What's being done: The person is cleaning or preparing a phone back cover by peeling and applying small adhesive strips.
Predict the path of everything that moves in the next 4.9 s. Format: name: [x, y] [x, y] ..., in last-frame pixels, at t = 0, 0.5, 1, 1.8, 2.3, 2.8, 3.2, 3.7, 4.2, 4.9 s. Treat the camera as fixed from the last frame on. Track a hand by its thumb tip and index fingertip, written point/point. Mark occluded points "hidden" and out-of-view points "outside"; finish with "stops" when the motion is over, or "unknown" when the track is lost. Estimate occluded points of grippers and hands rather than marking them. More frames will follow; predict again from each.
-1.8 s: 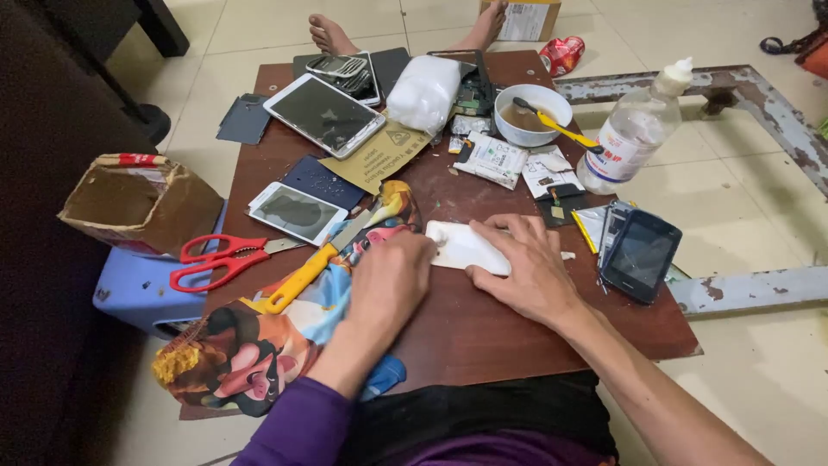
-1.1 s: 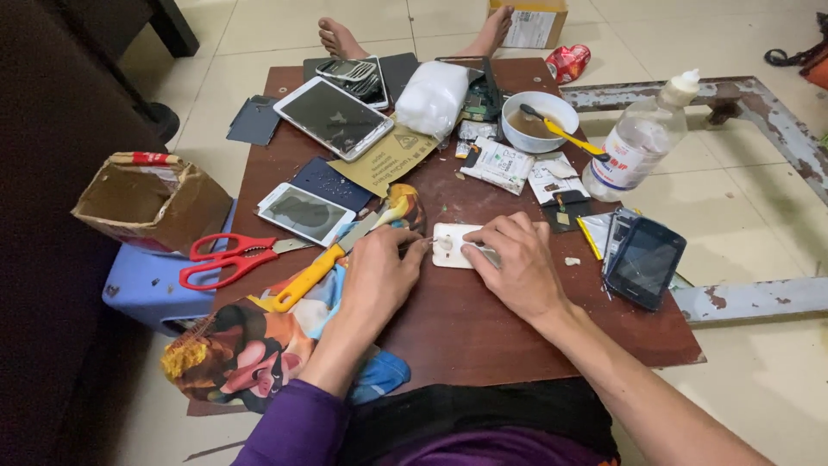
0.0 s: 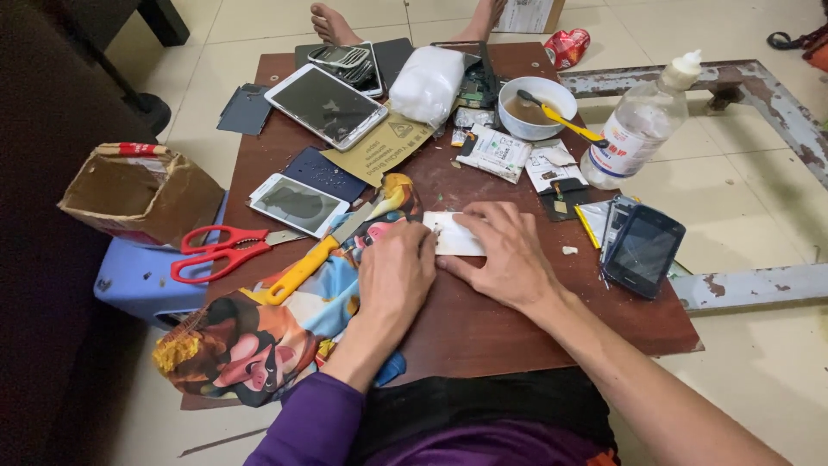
left hand: [430, 238]/[429, 239] [415, 231]/[416, 235] [411, 237]/[416, 238] [415, 250]/[413, 259] [414, 246]/[410, 258] [415, 243]/[412, 256] [416, 237]/[413, 250] [410, 246]/[413, 254] [405, 238]/[408, 241] [408, 235]/[411, 240]

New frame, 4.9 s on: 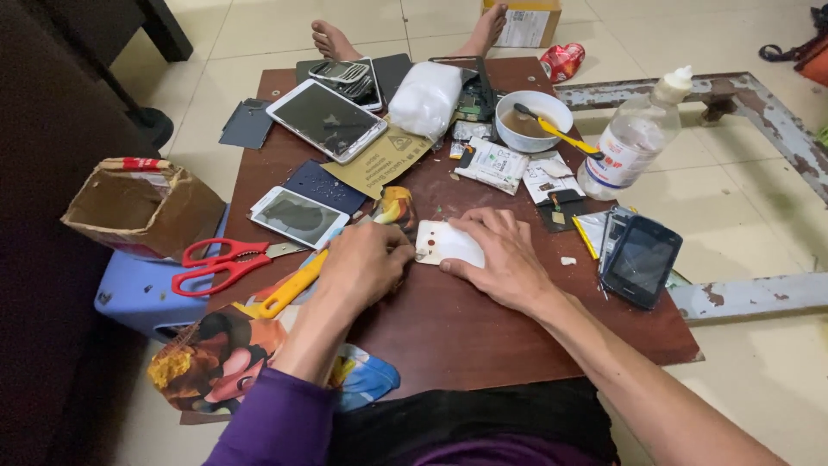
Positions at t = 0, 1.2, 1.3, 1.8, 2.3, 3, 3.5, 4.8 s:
thin metal pick tool: [419, 254] [424, 244] [422, 245] [428, 245] [431, 247] [430, 247] [428, 248] [433, 244]
left hand: [408, 247]/[411, 252] [417, 247]/[420, 242] [420, 248]/[421, 240] [423, 245]/[424, 241] [427, 255]/[427, 259] [424, 257]/[423, 258] [425, 254]/[423, 253] [430, 256]/[428, 260]

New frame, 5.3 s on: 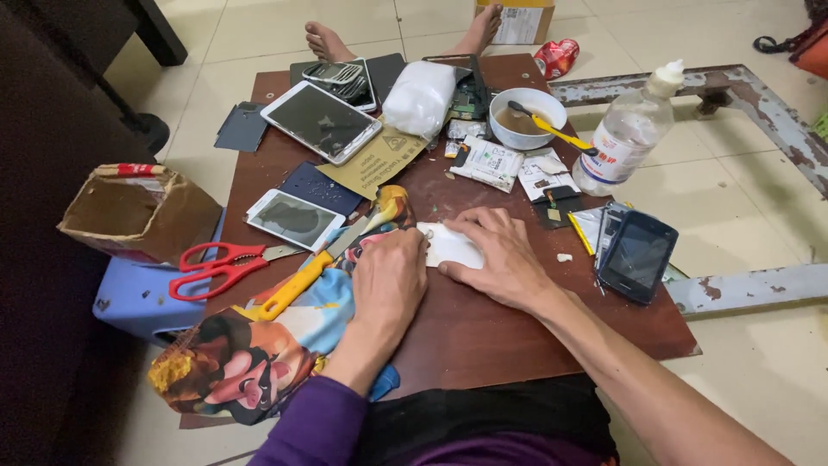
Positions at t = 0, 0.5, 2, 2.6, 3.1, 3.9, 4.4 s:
thin metal pick tool: hidden hidden hidden hidden [413, 244] [429, 232] [427, 236]
right hand: [442, 266]/[444, 226] [443, 266]/[444, 224] [444, 267]/[447, 214] [444, 269]/[447, 217] [465, 248]/[473, 231] [433, 262]/[472, 215] [432, 262]/[474, 217]

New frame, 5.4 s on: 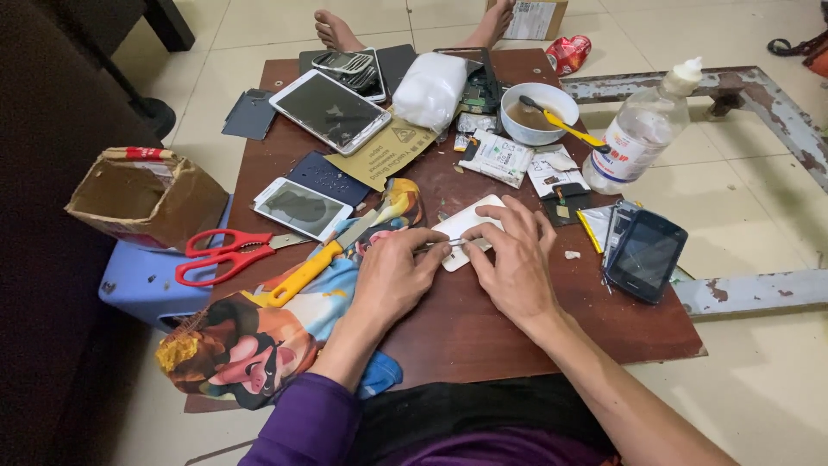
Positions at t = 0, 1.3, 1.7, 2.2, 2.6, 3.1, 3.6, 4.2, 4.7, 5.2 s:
white phone back cover: [468, 227] [469, 229] [469, 228] [463, 228] [466, 226] [463, 229] [463, 229] [456, 233] [462, 243] [464, 245]
thin metal pick tool: [450, 242] [445, 220] [446, 218] [436, 225] [444, 219] hidden hidden [421, 223] hidden hidden
left hand: [443, 249]/[449, 240] [442, 223]/[439, 223] [438, 218]/[437, 226] [424, 222]/[424, 231] [435, 220]/[435, 227] [428, 234]/[425, 239] [426, 228]/[423, 232] [413, 229]/[414, 227] [425, 233]/[421, 235] [452, 241]/[448, 242]
right hand: [467, 246]/[465, 242] [443, 259]/[475, 208] [439, 260]/[473, 207] [438, 260]/[472, 204] [438, 261]/[472, 204] [438, 260]/[473, 206] [435, 257]/[477, 207] [440, 260]/[475, 226] [445, 265]/[475, 228] [455, 270]/[482, 240]

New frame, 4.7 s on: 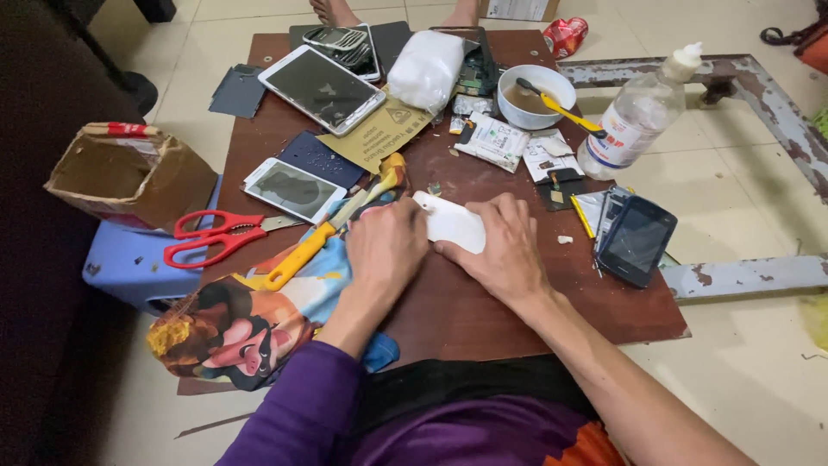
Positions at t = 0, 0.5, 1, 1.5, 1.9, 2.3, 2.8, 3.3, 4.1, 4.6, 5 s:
left hand: [420, 215]/[416, 218] [447, 224]/[442, 224] [451, 222]/[445, 221] [445, 210]/[444, 216] [444, 207]/[438, 213] [443, 211]/[436, 218] [444, 211]/[435, 219] [440, 208]/[435, 213] [440, 213]/[438, 213] [448, 213]/[445, 215] [438, 207]/[432, 212]
right hand: [439, 247]/[470, 211] [449, 253]/[476, 223] [455, 255]/[474, 222] [447, 252]/[475, 222] [449, 250]/[476, 222] [449, 252]/[477, 222] [451, 251]/[475, 220] [449, 250]/[475, 221] [443, 249]/[475, 221] [452, 251]/[475, 221] [444, 251]/[475, 220]

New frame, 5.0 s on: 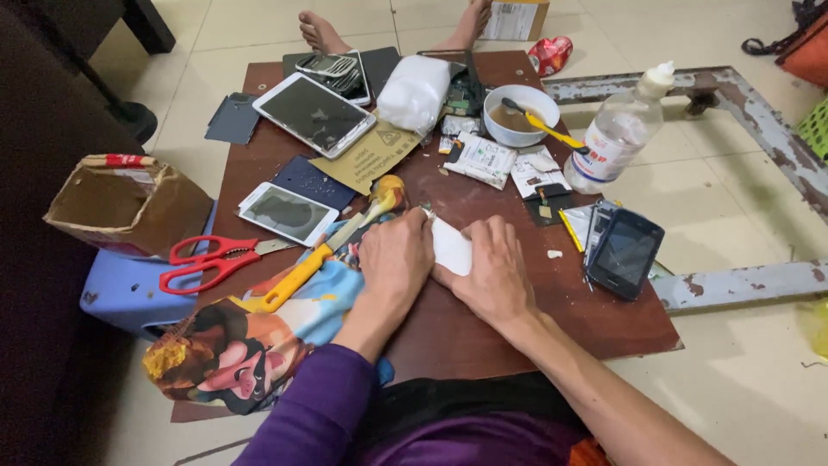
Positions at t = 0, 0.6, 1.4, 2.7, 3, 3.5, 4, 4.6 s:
left hand: [428, 225]/[423, 230] [431, 236]/[430, 236] [426, 231]/[423, 233] [415, 233]/[413, 235] [423, 241]/[422, 240] [422, 243]/[422, 243] [404, 227]/[407, 222] [409, 238]/[412, 234]

